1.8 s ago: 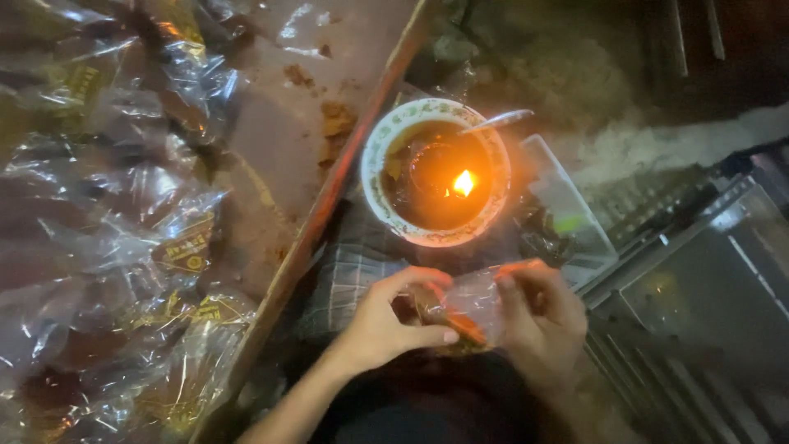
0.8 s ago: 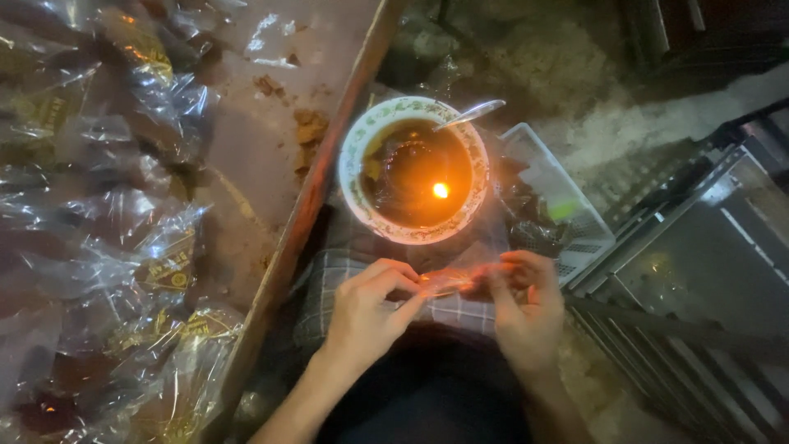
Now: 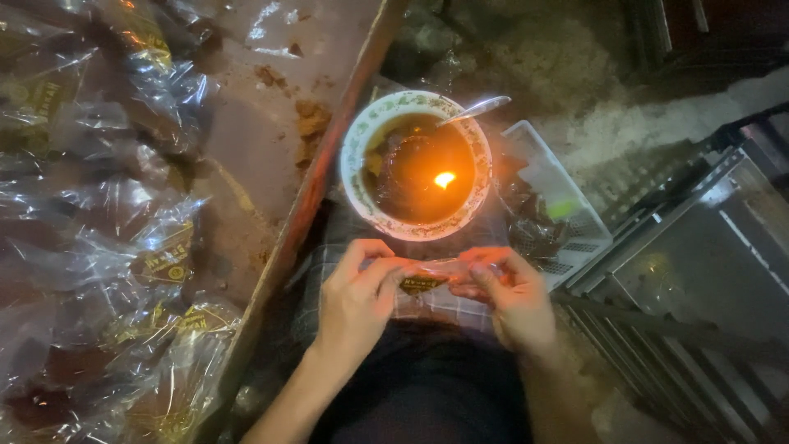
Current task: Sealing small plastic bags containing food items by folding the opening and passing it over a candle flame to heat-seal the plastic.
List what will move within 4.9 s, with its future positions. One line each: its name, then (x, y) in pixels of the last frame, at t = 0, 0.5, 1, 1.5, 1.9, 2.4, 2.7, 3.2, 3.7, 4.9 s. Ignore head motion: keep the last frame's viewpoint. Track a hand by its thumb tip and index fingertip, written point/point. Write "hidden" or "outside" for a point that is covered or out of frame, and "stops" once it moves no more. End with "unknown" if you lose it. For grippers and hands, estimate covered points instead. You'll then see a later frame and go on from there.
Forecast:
small clear plastic food bag with yellow label: (427, 275) (429, 268) (425, 278) (441, 286) (444, 281) (445, 247) (440, 247) (458, 282) (441, 276) hidden
left hand: (409, 265)/(406, 272) (401, 262)/(395, 267) (399, 260)/(391, 264) (447, 294)/(431, 255) (444, 279)/(443, 254) (453, 235)/(462, 252) (446, 223)/(458, 241) (467, 283)/(466, 283) (445, 311)/(447, 257) (102, 150)/(63, 127)
right hand: (465, 270)/(470, 275) (456, 275)/(469, 251) (460, 271)/(475, 287) (455, 284)/(470, 277) (470, 291)/(476, 280) (479, 290)/(479, 283) (476, 290)/(477, 285) (465, 273)/(469, 262) (458, 302)/(465, 310) (549, 256)/(559, 249)

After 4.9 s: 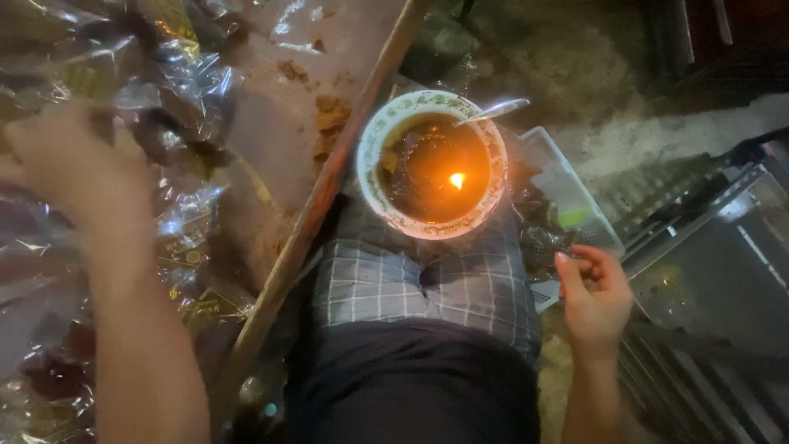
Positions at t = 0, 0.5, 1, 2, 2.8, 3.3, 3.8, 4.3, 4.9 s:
small clear plastic food bag with yellow label: hidden (330, 226) (425, 343) (441, 289) (451, 276) (432, 279) (430, 276) (451, 281) (449, 227)
left hand: (131, 131)/(96, 106) (278, 170)/(300, 169) (430, 297)/(449, 268) (427, 290)/(431, 282) (428, 293)/(425, 270) (417, 277)/(404, 281) (413, 259)/(405, 256) (449, 281)/(449, 260) (460, 212)/(468, 225)
right hand: (563, 259)/(573, 251) (457, 285)/(477, 250) (450, 339)/(432, 347) (498, 293)/(500, 249) (498, 274)/(485, 272) (454, 280)/(460, 280) (461, 274)/(479, 300) (483, 287)/(506, 302) (506, 284)/(517, 298)

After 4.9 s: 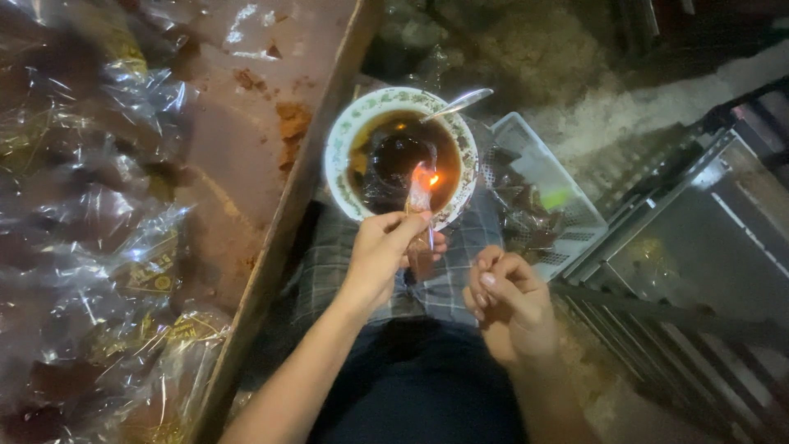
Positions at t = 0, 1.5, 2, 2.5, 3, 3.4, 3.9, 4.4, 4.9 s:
small clear plastic food bag with yellow label: (420, 228) (470, 310) (573, 225) hidden hidden hidden hidden hidden hidden
small clear plastic food bag with yellow label: hidden hidden hidden (117, 165) (362, 297) (393, 355) (425, 328) (438, 337) (430, 299)
left hand: (430, 212)/(440, 224) (434, 316)/(469, 288) (234, 188)/(227, 162) (121, 176)/(123, 142) (323, 263)/(336, 240) (387, 299)/(410, 265) (423, 308)/(415, 297) (449, 359)/(452, 341) (406, 302)/(408, 292)
right hand: (482, 280)/(494, 293) (471, 295)/(477, 266) (572, 252)/(593, 234) (524, 257)/(533, 243) (363, 336)/(391, 266) (429, 357)/(392, 356) (443, 279)/(439, 269) (446, 286)/(448, 289) (464, 294)/(470, 296)

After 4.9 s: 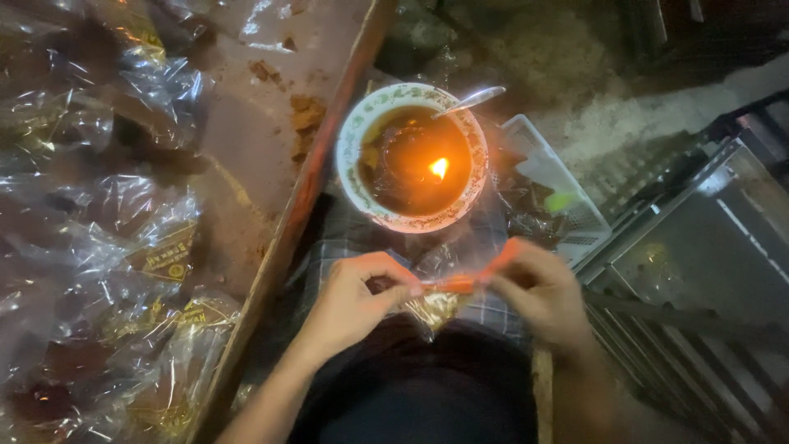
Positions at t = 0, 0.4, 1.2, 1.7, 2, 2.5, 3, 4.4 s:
small clear plastic food bag with yellow label: (439, 290) (434, 274) (431, 273) (421, 266) (418, 268) (426, 279) (420, 239) (454, 289)
left hand: (414, 293)/(417, 283) (404, 268)/(419, 281) (408, 268)/(406, 283) (398, 260)/(389, 263) (393, 250)/(382, 257) (430, 288)/(425, 250) (434, 253)/(434, 234) (461, 307)/(466, 294)
right hand: (473, 286)/(479, 288) (459, 270)/(466, 277) (462, 277)/(468, 278) (459, 270)/(462, 257) (456, 265)/(458, 277) (443, 280)/(456, 278) (536, 278)/(540, 268) (468, 267)/(475, 276)

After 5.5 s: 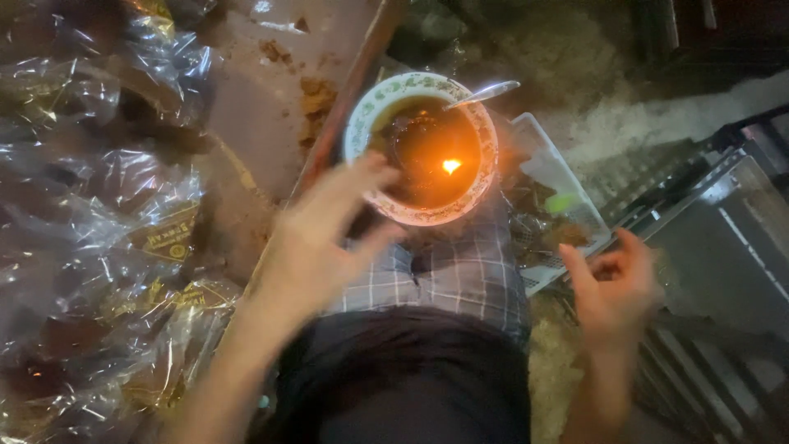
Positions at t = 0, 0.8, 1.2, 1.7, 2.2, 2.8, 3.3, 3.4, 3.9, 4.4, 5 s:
small clear plastic food bag with yellow label: hidden (47, 91) (409, 264) (427, 309) (446, 276) (466, 299) (448, 284) (440, 287) (438, 280) (436, 266) (436, 249)
left hand: (405, 240)/(393, 170) (31, 97)/(52, 90) (382, 227)/(386, 218) (403, 261)/(434, 259) (434, 276)/(427, 246) (453, 297)/(456, 292) (426, 273)/(433, 271) (420, 271)/(431, 273) (404, 265)/(419, 254) (398, 252)/(410, 260) (455, 247)/(454, 227)
right hand: (562, 254)/(589, 239) (558, 256)/(555, 249) (390, 308)/(419, 262) (446, 300)/(433, 306) (476, 248)/(473, 259) (489, 255)/(491, 262) (469, 294)/(479, 264) (466, 293)/(467, 284) (475, 284)/(469, 285) (479, 269)/(475, 275) (517, 251)/(513, 257)

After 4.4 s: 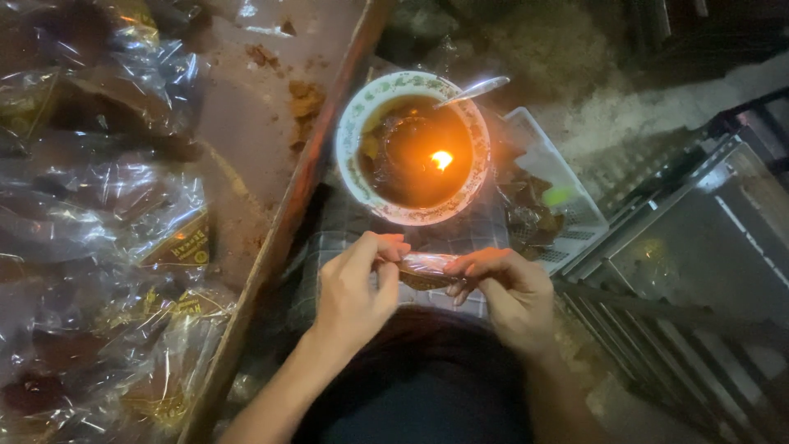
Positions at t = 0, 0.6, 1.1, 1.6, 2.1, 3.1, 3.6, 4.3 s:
small clear plastic food bag with yellow label: (427, 269) (427, 252) (429, 218) (435, 239) (442, 291) (484, 277) hidden hidden
small clear plastic food bag with yellow label: (178, 237) (178, 237) (178, 237) (178, 237) (178, 237) (178, 237) (164, 241) (300, 262)
left hand: (388, 257)/(400, 264) (446, 249)/(444, 229) (444, 199)/(444, 207) (452, 227)/(447, 224) (450, 314)/(455, 265) (439, 320)/(475, 286) (221, 247)/(187, 211) (251, 238)/(284, 219)
right hand: (470, 270)/(467, 276) (507, 249)/(503, 257) (512, 255)/(501, 260) (485, 252)/(476, 248) (461, 283)/(461, 285) (467, 291)/(465, 262) (597, 239)/(605, 234) (471, 271)/(470, 252)

